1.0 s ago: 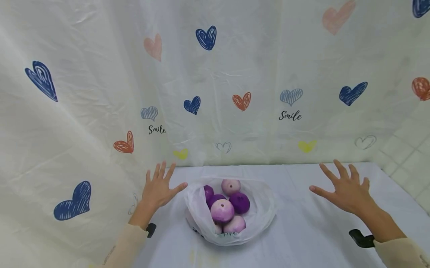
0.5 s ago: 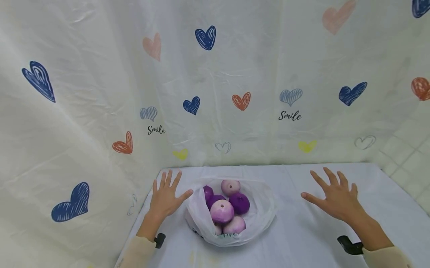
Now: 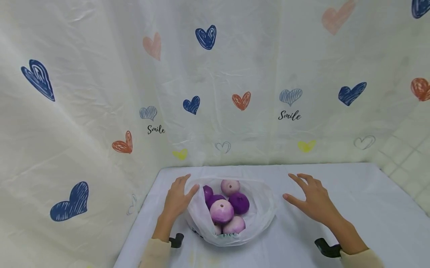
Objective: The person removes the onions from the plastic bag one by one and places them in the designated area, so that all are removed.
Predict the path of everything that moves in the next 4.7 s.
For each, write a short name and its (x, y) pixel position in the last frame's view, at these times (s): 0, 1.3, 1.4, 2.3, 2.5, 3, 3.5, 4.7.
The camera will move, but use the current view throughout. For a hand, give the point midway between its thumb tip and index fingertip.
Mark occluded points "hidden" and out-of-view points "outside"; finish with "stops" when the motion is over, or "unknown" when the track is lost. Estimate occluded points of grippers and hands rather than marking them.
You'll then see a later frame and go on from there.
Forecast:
pale purple onion: (222, 211) (222, 211) (222, 211) (221, 212) (222, 212) (228, 202) (240, 192) (278, 174)
left hand: (199, 181) (198, 185) (197, 185) (197, 187) stops
right hand: (293, 186) (236, 203) (234, 204) (226, 212) (226, 212) (234, 202) (246, 192) (285, 175)

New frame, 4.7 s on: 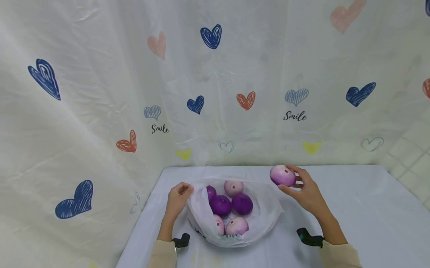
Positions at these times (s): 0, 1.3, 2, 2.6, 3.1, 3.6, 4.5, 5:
pale purple onion: (283, 176) (303, 184) (305, 188) (303, 187) (301, 185) (296, 184) stops
right hand: (290, 177) (310, 183) (313, 187) (313, 188) (310, 186) (305, 186) (307, 183) (301, 174)

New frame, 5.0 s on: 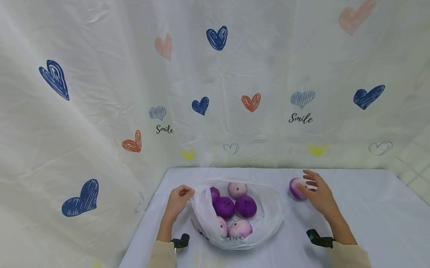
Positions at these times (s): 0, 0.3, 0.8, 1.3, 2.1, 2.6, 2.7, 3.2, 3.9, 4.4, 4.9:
dark purple onion: (246, 207) (246, 207) (246, 207) (246, 207) (245, 208) (246, 206) (246, 204) (245, 201) (249, 196) (259, 188) (272, 181)
right hand: (306, 177) (292, 178) (262, 198) (250, 206) (249, 208) (250, 206) (250, 205) (249, 202) (255, 197) (266, 190) (279, 184)

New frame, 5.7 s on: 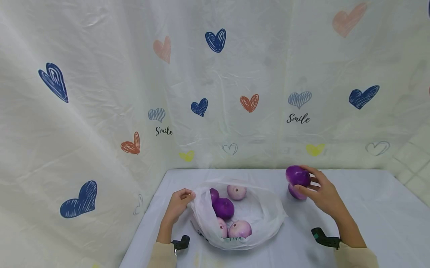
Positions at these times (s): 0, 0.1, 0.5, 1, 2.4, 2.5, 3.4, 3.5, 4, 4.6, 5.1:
dark purple onion: (298, 176) (301, 176) (312, 177) (319, 182) (321, 191) stops
right hand: (305, 177) (308, 177) (319, 177) (326, 181) unknown

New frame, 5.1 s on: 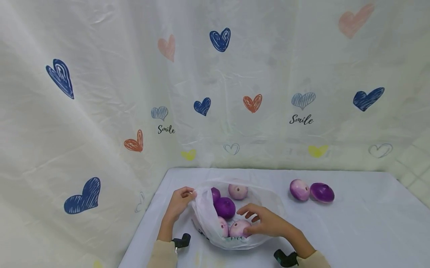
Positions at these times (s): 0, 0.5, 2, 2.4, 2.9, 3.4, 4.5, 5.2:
pale purple onion: (241, 229) (240, 230) (241, 226) (243, 223) (245, 216) (249, 209) (265, 194) (292, 182)
right hand: (246, 223) (247, 228) (248, 227) (249, 222) (252, 216) (255, 210) (273, 196) (300, 184)

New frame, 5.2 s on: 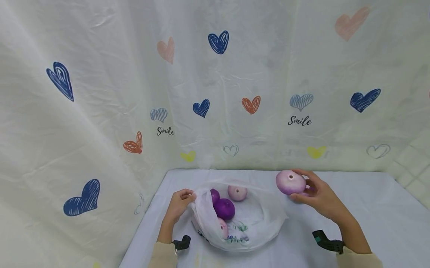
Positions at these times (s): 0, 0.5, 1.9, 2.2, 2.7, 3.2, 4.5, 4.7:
pale purple onion: (291, 182) (307, 177) (341, 183) (345, 187) (351, 192) (349, 198) (345, 198) (345, 198)
right hand: (299, 184) (315, 178) (349, 181) (355, 185) (362, 190) (361, 195) (354, 193) (354, 193)

